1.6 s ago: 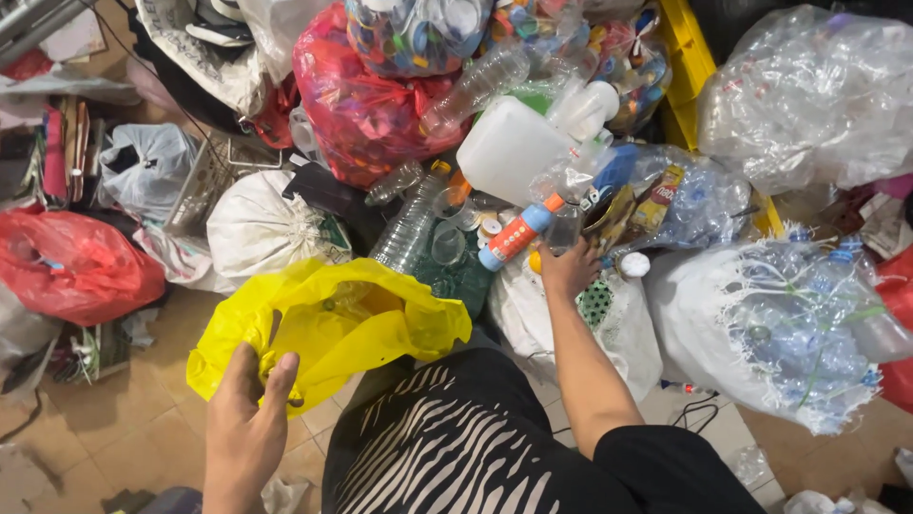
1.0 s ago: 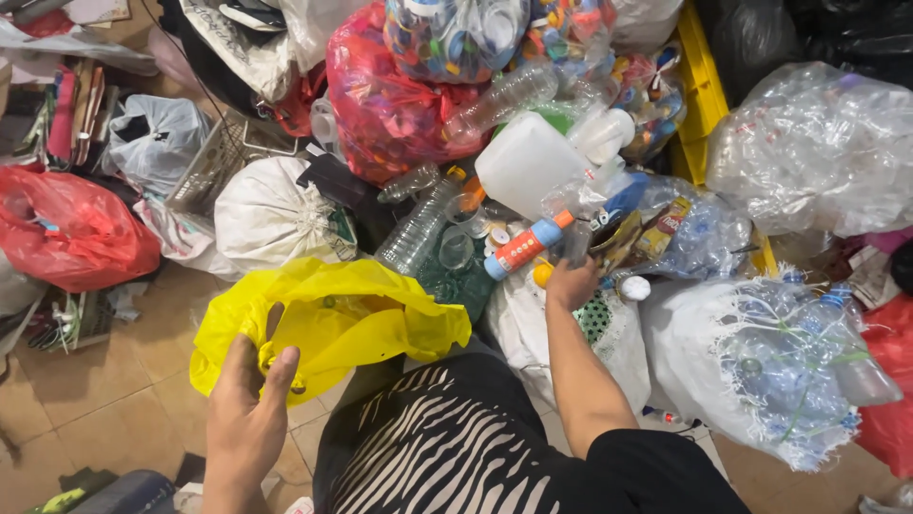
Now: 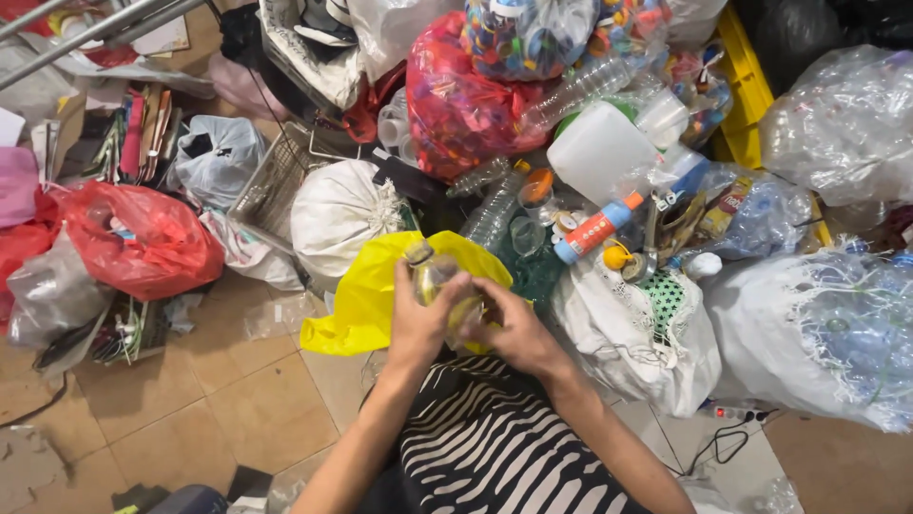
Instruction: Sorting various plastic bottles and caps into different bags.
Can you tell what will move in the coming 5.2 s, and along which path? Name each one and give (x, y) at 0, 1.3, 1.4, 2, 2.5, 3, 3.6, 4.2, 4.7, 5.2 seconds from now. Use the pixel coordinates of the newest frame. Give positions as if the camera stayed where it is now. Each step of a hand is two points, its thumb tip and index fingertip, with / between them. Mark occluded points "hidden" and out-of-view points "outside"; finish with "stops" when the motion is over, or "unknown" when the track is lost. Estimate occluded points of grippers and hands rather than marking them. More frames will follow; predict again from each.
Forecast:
yellow plastic bag: (388, 293) (378, 292) (377, 286) (415, 278) (431, 274) (394, 279) (373, 287) (431, 289) (479, 255) (503, 241)
small clear open-necked bottle: (439, 281) (458, 274) (456, 272) (518, 270) (562, 236) (445, 290) hidden hidden hidden hidden
left hand: (461, 278)/(429, 253) (475, 305)/(447, 262) (479, 304)/(439, 253) (517, 281)/(510, 268) (474, 256)/(468, 242) (464, 300)/(437, 267) (355, 301)/(341, 268) (437, 298)/(422, 279) (481, 266)/(466, 254) (503, 250)/(484, 241)
right hand: (462, 324)/(457, 287) (461, 330)/(470, 291) (462, 331)/(465, 293) (527, 296)/(518, 291) (566, 267)/(556, 256) (452, 310)/(448, 272) (442, 318)/(425, 311) (532, 305)/(533, 299) (666, 286)/(676, 286) (674, 279)/(714, 269)

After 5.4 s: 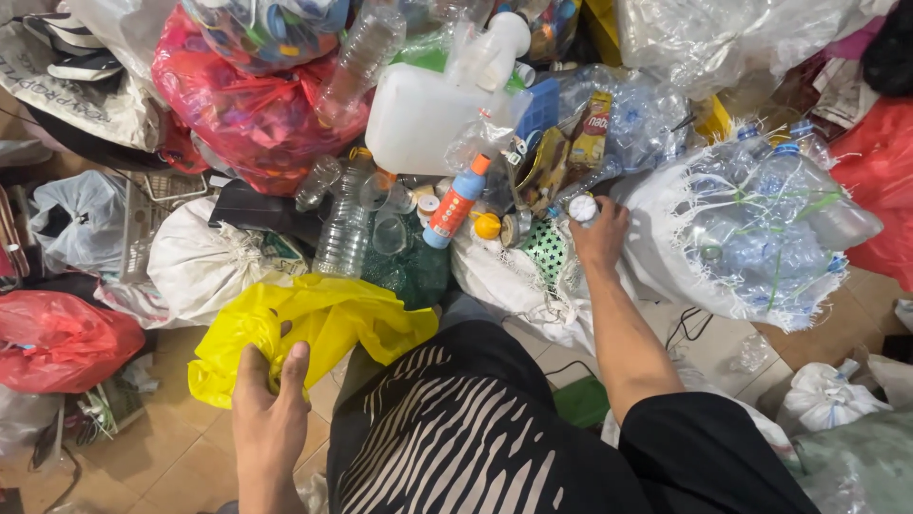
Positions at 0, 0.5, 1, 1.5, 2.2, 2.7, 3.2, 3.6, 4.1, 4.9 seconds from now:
yellow plastic bag: (310, 328) (289, 340) (271, 351) (271, 356) (180, 407) (216, 393) (255, 357) (312, 290) (318, 284) (218, 359)
small white bottle: (582, 208) (587, 216) (596, 221) (608, 231) (193, 431) hidden hidden hidden hidden hidden
small bluish clear bottle: hidden hidden hidden (598, 175) (598, 175) (598, 175) (598, 175) (598, 175) (608, 170) (303, 313)
left hand: (300, 348)/(287, 332) (280, 356)/(271, 337) (254, 380)/(245, 359) (254, 372)/(250, 350) (210, 406)/(203, 382) (133, 448)/(172, 428) (212, 381)/(244, 371) (300, 348)/(320, 314) (317, 336)/(328, 299) (216, 387)/(209, 340)
right hand: (572, 224)/(600, 199) (579, 225)/(612, 208) (590, 225)/(623, 218) (605, 234)/(635, 234) (277, 404)/(256, 352) (330, 387)/(315, 373) (489, 252)/(495, 235) (603, 180)/(613, 185) (593, 174)/(604, 190) (324, 325)/(325, 301)

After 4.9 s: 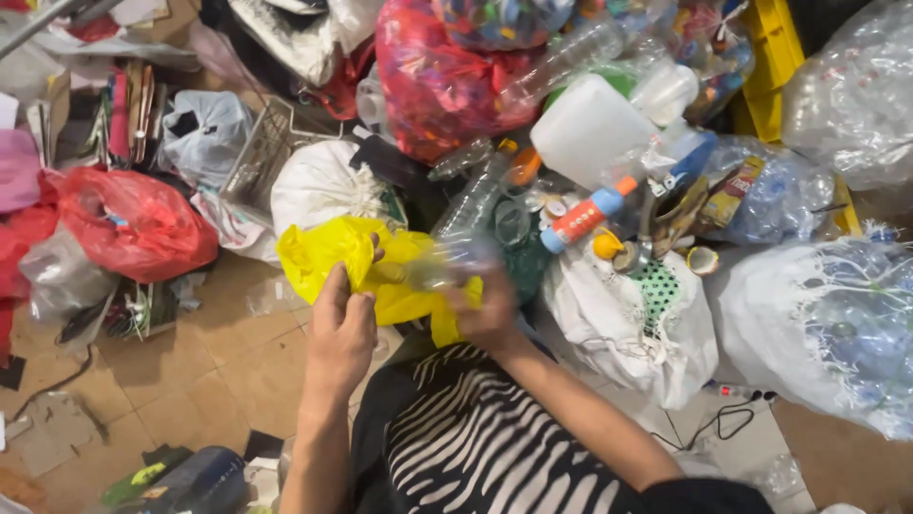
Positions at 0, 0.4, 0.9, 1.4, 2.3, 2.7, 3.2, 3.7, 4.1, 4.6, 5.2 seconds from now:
yellow plastic bag: (374, 271) (339, 301) (314, 318) (313, 319) (328, 312) (338, 302) (333, 316) (360, 305) (364, 311) (305, 320) (348, 298)
clear plastic cup: (511, 220) (511, 220) (511, 220) (500, 210) (331, 288) (338, 309) hidden hidden hidden hidden hidden
small clear plastic cup: (521, 193) (521, 193) (521, 193) (521, 193) (521, 193) (521, 193) (521, 193) (521, 193) (497, 214) (358, 316) hidden
left hand: (365, 294)/(372, 252) (269, 344)/(271, 299) (270, 360)/(270, 329) (235, 363)/(228, 335) (305, 308)/(301, 294) (305, 328)/(304, 306) (305, 329)/(302, 305) (345, 329)/(335, 311) (354, 326)/(343, 306) (344, 302)/(338, 284) (308, 329)/(305, 292)
right hand: (456, 281)/(465, 261) (384, 325)/(383, 305) (493, 230)/(489, 229) (485, 245)/(492, 228) (408, 298)/(388, 277) (377, 338)/(369, 302) (440, 255)/(436, 245) (501, 201)/(495, 172) (499, 209)/(498, 201) (389, 310)/(375, 303) (416, 316)/(416, 298)

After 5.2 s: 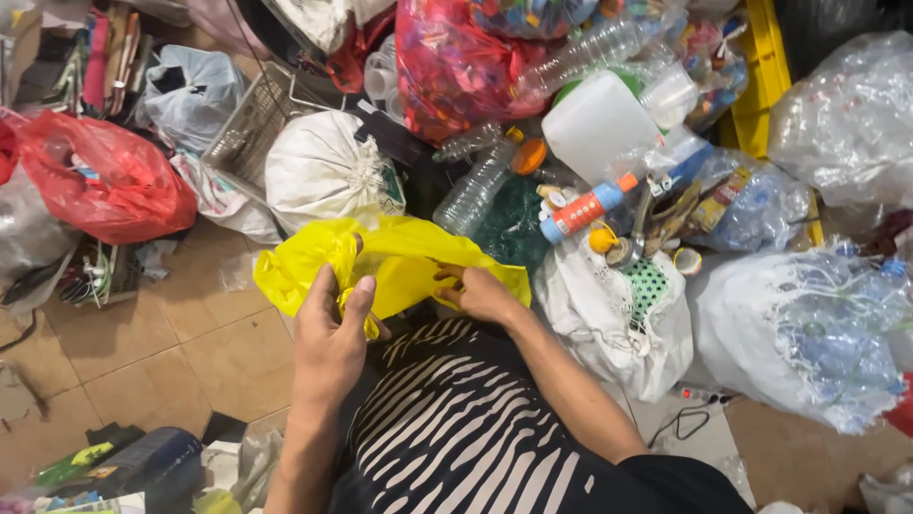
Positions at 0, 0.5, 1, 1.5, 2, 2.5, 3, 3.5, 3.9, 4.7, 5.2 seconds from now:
yellow plastic bag: (385, 266) (407, 269) (424, 270) (426, 266) (404, 271) (382, 259) (406, 251) (430, 257) (441, 258) (437, 266) (415, 279)
bunch of small white caps: (555, 200) (555, 200) (555, 200) (542, 181) (390, 263) hidden hidden hidden hidden hidden hidden
left hand: (368, 283)/(362, 248) (397, 289)/(387, 266) (420, 316)/(400, 298) (421, 320)/(402, 308) (387, 309)/(363, 298) (366, 292)/(361, 272) (401, 295)/(387, 282) (411, 307)/(394, 299) (422, 301)/(399, 286) (425, 294)/(401, 294) (408, 312)/(388, 303)
right hand: (438, 294)/(438, 277) (533, 237)/(533, 237) (539, 208)/(543, 191) (539, 205)/(546, 180) (389, 294)/(385, 267) (475, 257)/(478, 246) (545, 215)/(553, 202) (534, 215)/(541, 207) (537, 203)/(539, 205) (494, 211)/(489, 209) (494, 232)/(494, 227)

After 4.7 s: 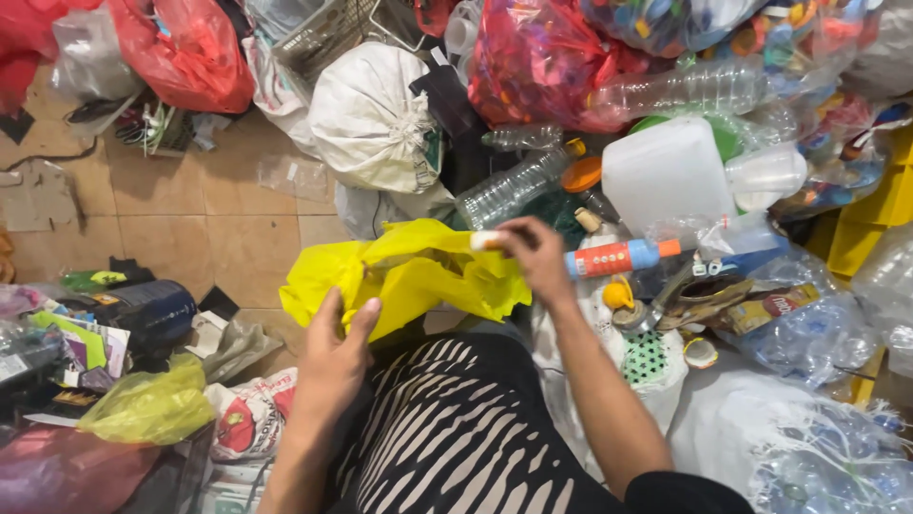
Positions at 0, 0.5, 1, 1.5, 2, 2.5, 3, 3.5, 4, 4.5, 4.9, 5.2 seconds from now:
yellow plastic bag: (404, 276) (373, 282) (376, 275) (388, 286) (375, 288) (377, 270) (370, 274) (382, 271) (382, 273) (374, 281) (351, 256) (347, 226)
small cream-colored bottle: (588, 218) (588, 218) (588, 218) (581, 209) (494, 230) hidden hidden hidden hidden hidden hidden hidden
flat clear bottle: (602, 204) (602, 204) (602, 204) (602, 204) (602, 204) (602, 204) (602, 204) (602, 204) (577, 197) (497, 223) (360, 294) (230, 306)
left hand: (373, 303)/(358, 288) (347, 315)/(341, 292) (326, 332)/(326, 312) (344, 346)/(341, 315) (345, 334)/(342, 302) (325, 312)/(330, 290) (331, 311)/(324, 286) (353, 315)/(351, 293) (367, 319)/(363, 294) (387, 308)/(382, 277) (433, 290)/(426, 290) (409, 258)/(436, 262)
right hand: (502, 233)/(499, 229) (499, 253)/(502, 246) (573, 232)/(591, 206) (577, 228)/(585, 224) (502, 257)/(510, 242) (400, 305)/(412, 289) (516, 262)/(522, 254) (560, 223)/(573, 205) (564, 227)/(580, 228) (521, 246)/(525, 230) (508, 264)/(495, 267) (468, 272)/(474, 264)

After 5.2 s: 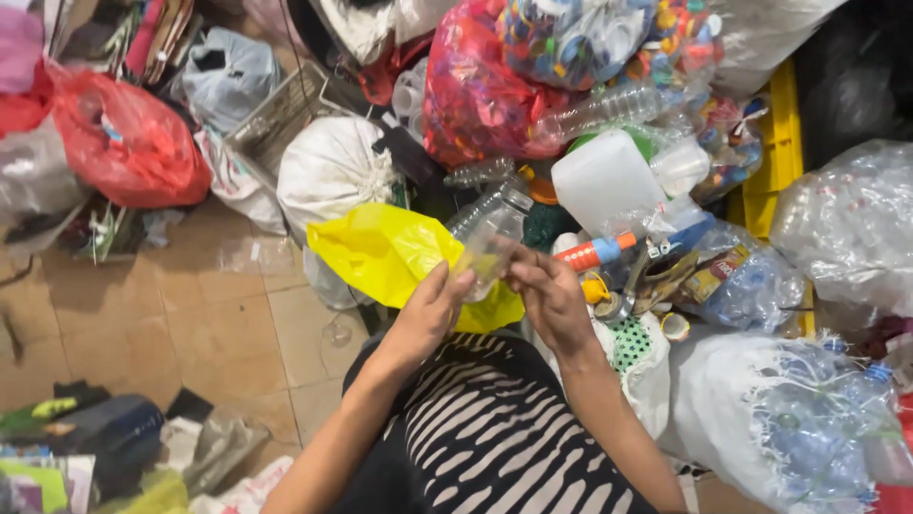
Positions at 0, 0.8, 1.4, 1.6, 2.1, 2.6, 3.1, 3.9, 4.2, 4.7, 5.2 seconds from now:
yellow plastic bag: (399, 260) (356, 273) (344, 283) (349, 285) (346, 284) (356, 281) (354, 278) (380, 281) (406, 269) (452, 278) (482, 258)
flat clear bottle: (488, 254) (124, 405) (214, 405) (207, 418) (81, 444) (172, 396) (161, 390) (355, 361) hidden hidden hidden
left hand: (462, 275)/(478, 278) (420, 306)/(419, 283) (417, 322)/(420, 296) (415, 316)/(425, 301) (411, 305)/(420, 275) (422, 289)/(429, 268) (427, 288)/(420, 260) (417, 279)/(425, 255) (403, 290)/(421, 262) (446, 277)/(458, 255) (449, 282)/(452, 260)
right hand: (515, 275)/(518, 268) (459, 324)/(441, 252) (474, 297)/(456, 285) (474, 302)/(467, 285) (435, 299)/(454, 260) (465, 291)/(498, 243) (477, 298)/(458, 276) (439, 305)/(454, 269) (466, 311)/(467, 284) (576, 292)/(571, 290) (569, 258)/(571, 269)

